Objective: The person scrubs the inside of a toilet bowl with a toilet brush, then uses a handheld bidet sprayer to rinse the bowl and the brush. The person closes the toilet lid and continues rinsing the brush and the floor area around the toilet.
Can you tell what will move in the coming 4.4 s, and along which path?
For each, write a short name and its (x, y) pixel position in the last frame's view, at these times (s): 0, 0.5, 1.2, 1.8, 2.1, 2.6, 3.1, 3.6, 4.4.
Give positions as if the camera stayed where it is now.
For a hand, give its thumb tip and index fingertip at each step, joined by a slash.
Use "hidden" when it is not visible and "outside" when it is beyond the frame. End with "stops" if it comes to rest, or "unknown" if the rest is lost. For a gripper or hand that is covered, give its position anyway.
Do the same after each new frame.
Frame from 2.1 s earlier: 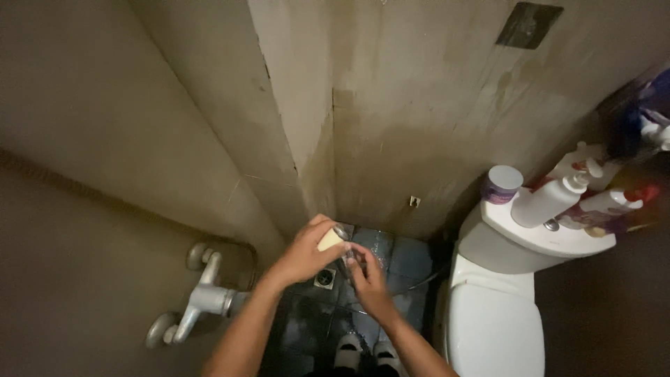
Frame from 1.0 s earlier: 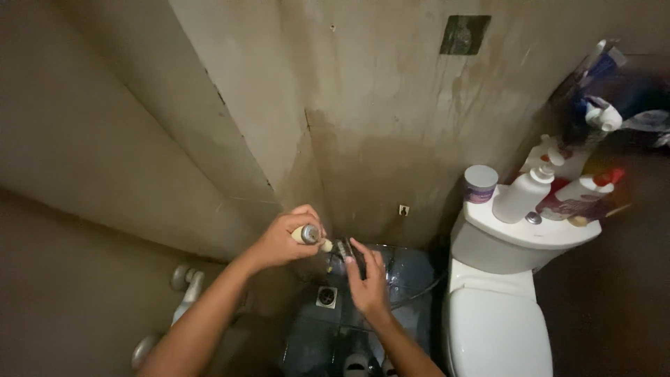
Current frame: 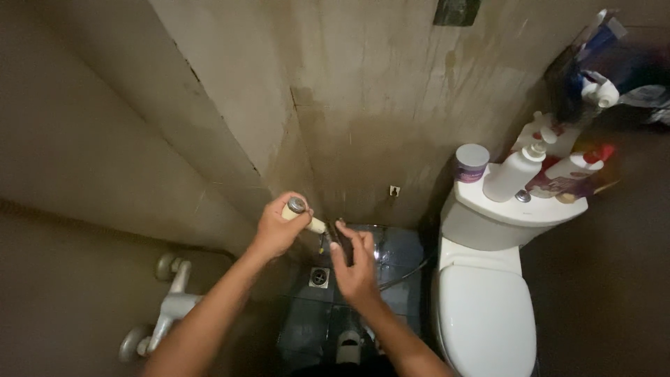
cream handheld bidet sprayer: (301, 214) (301, 217) (301, 222) (296, 220) (298, 222) stops
dark rectangular scrub brush: (339, 241) (349, 240) (340, 238) (347, 254) (340, 244) (336, 244) (361, 247) (355, 243) (352, 249)
left hand: (310, 216)/(308, 211) (312, 217)/(309, 212) (312, 221)/(310, 215) (305, 216)/(301, 212) (307, 216)/(301, 212) (300, 218)/(290, 216) (297, 217)/(285, 214) (300, 216)/(292, 211) (304, 218)/(294, 206)
right hand: (336, 245)/(339, 224) (343, 243)/(345, 224) (335, 241)/(337, 223) (343, 256)/(345, 237) (336, 249)/(339, 229) (331, 246)/(334, 226) (364, 255)/(366, 240) (353, 246)/(356, 227) (349, 248)/(351, 236)

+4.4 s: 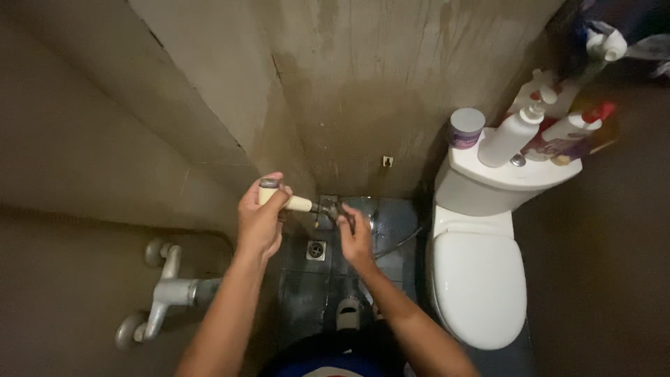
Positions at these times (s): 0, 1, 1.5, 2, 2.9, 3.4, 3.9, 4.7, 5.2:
cream handheld bidet sprayer: (282, 198) (283, 199) (273, 179) (289, 169) (285, 187) (286, 195) (258, 199) (276, 215) (264, 205)
dark rectangular scrub brush: (344, 218) (336, 217) (354, 214) (355, 224) (341, 215) (342, 214) (345, 222) (335, 221) (320, 215)
left hand: (291, 190)/(281, 177) (283, 182)/(283, 182) (285, 185)/(282, 173) (296, 171)/(278, 152) (256, 173)/(260, 177) (258, 183)/(265, 186) (231, 190)/(246, 174) (259, 210)/(272, 192) (248, 198)/(256, 180)
right hand: (342, 218)/(342, 205) (340, 213)/(339, 204) (366, 208)/(358, 202) (366, 218)/(357, 212) (337, 218)/(348, 199) (338, 220)/(351, 203) (341, 230)/(348, 210) (334, 230)/(335, 211) (322, 216)/(324, 200)

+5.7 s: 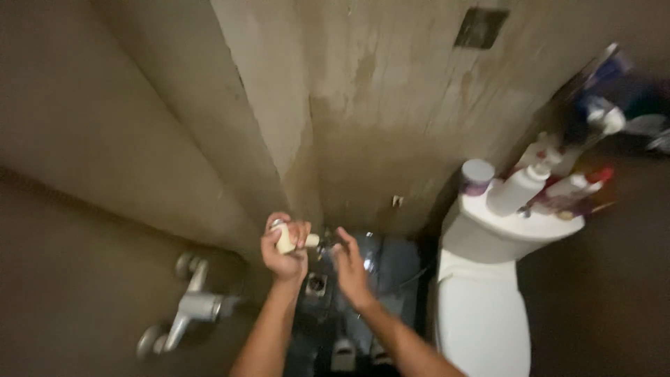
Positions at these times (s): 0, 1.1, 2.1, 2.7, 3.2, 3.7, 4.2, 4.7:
cream handheld bidet sprayer: (291, 239) (326, 208) (358, 236) (359, 240) (362, 241) (360, 240) (316, 244) (289, 273)
dark rectangular scrub brush: (334, 247) (429, 279) (408, 235) (409, 234) (406, 246) (397, 248) (452, 292) (389, 296)
left hand: (277, 236)/(287, 223) (329, 191)/(325, 187) (349, 217)/(347, 226) (356, 221)/(350, 229) (364, 222)/(355, 227) (365, 223)/(355, 228) (293, 231)/(300, 231) (263, 257)/(284, 231)
right hand: (337, 251)/(339, 234) (433, 279)/(431, 257) (414, 243)/(411, 228) (410, 241)/(407, 223) (410, 251)/(404, 236) (406, 255)/(400, 237) (460, 285)/(450, 275) (396, 298)/(389, 279)

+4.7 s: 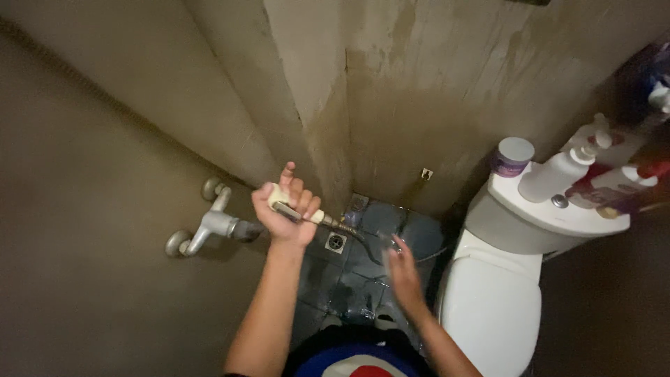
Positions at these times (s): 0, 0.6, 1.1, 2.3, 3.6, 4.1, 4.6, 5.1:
cream handheld bidet sprayer: (291, 206) (271, 227) (264, 227) (269, 207) (257, 215) (266, 215) (258, 218) (251, 213)
dark rectangular scrub brush: (388, 252) (330, 238) (324, 235) (332, 232) (317, 238) (315, 235) (378, 251) (354, 262)
left hand: (269, 188)/(292, 169) (264, 218)/(275, 205) (258, 218)/(268, 210) (259, 198)/(268, 191) (237, 198)/(243, 203) (241, 195)/(246, 204) (235, 194)/(243, 204) (229, 186)/(241, 198)
right hand: (394, 254)/(393, 238) (330, 245)/(335, 225) (323, 242)/(328, 223) (336, 231)/(340, 216) (313, 243)/(323, 223) (313, 240)/(322, 220) (392, 250)/(383, 238) (363, 253)/(363, 242)

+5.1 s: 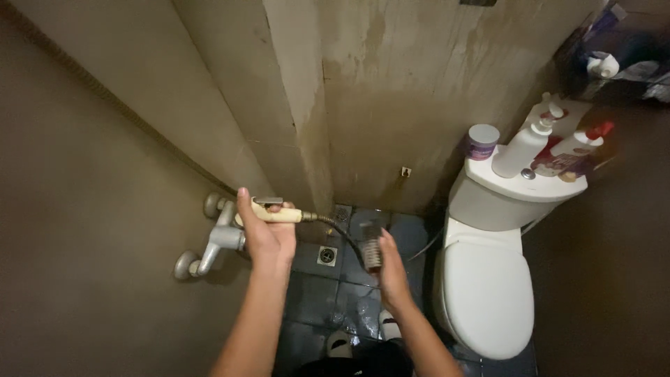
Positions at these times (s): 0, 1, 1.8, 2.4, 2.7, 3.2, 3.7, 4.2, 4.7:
cream handheld bidet sprayer: (269, 214) (285, 220) (340, 185) (390, 165) (391, 164) (379, 165) (368, 157) (354, 156) (336, 149)
dark rectangular scrub brush: (372, 248) (380, 235) (465, 240) (383, 146) (371, 144) (362, 153) (358, 153) (349, 155) (372, 140)
left hand: (245, 188)/(256, 200) (299, 205)/(290, 212) (357, 176)/(346, 180) (403, 179)/(388, 164) (402, 171)/(396, 168) (394, 170)/(383, 164) (377, 156)/(368, 151) (362, 160)/(351, 150) (348, 150)/(342, 147)
right hand: (381, 237)/(375, 229) (374, 241)/(384, 232) (473, 237)/(471, 238) (390, 135)/(383, 144) (377, 137)/(367, 151) (369, 148)/(355, 161) (363, 145)/(351, 160) (355, 147)/(347, 165) (380, 130)/(366, 142)

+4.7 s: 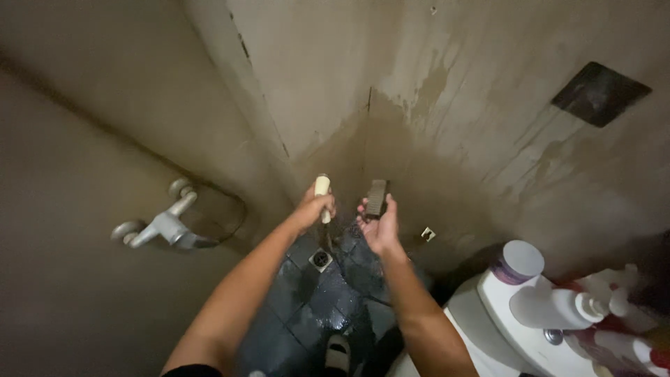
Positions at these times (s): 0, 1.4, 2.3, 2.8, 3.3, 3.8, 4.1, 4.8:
cream handheld bidet sprayer: (322, 194) (324, 156) (324, 90) (341, 119) (368, 210) (345, 191) (297, 180) (250, 182)
dark rectangular scrub brush: (376, 199) (377, 188) (455, 291) (459, 299) (464, 307) (423, 328) (382, 327) (319, 346)
left hand: (333, 202)/(333, 194) (333, 142)/(330, 153) (347, 77)/(321, 87) (364, 113)/(351, 110) (382, 224)/(369, 194) (356, 202)/(356, 180) (306, 187)/(309, 171) (261, 188)/(263, 175)
right hand: (389, 194)/(368, 198) (387, 183)/(372, 188) (457, 292)/(464, 291) unknown

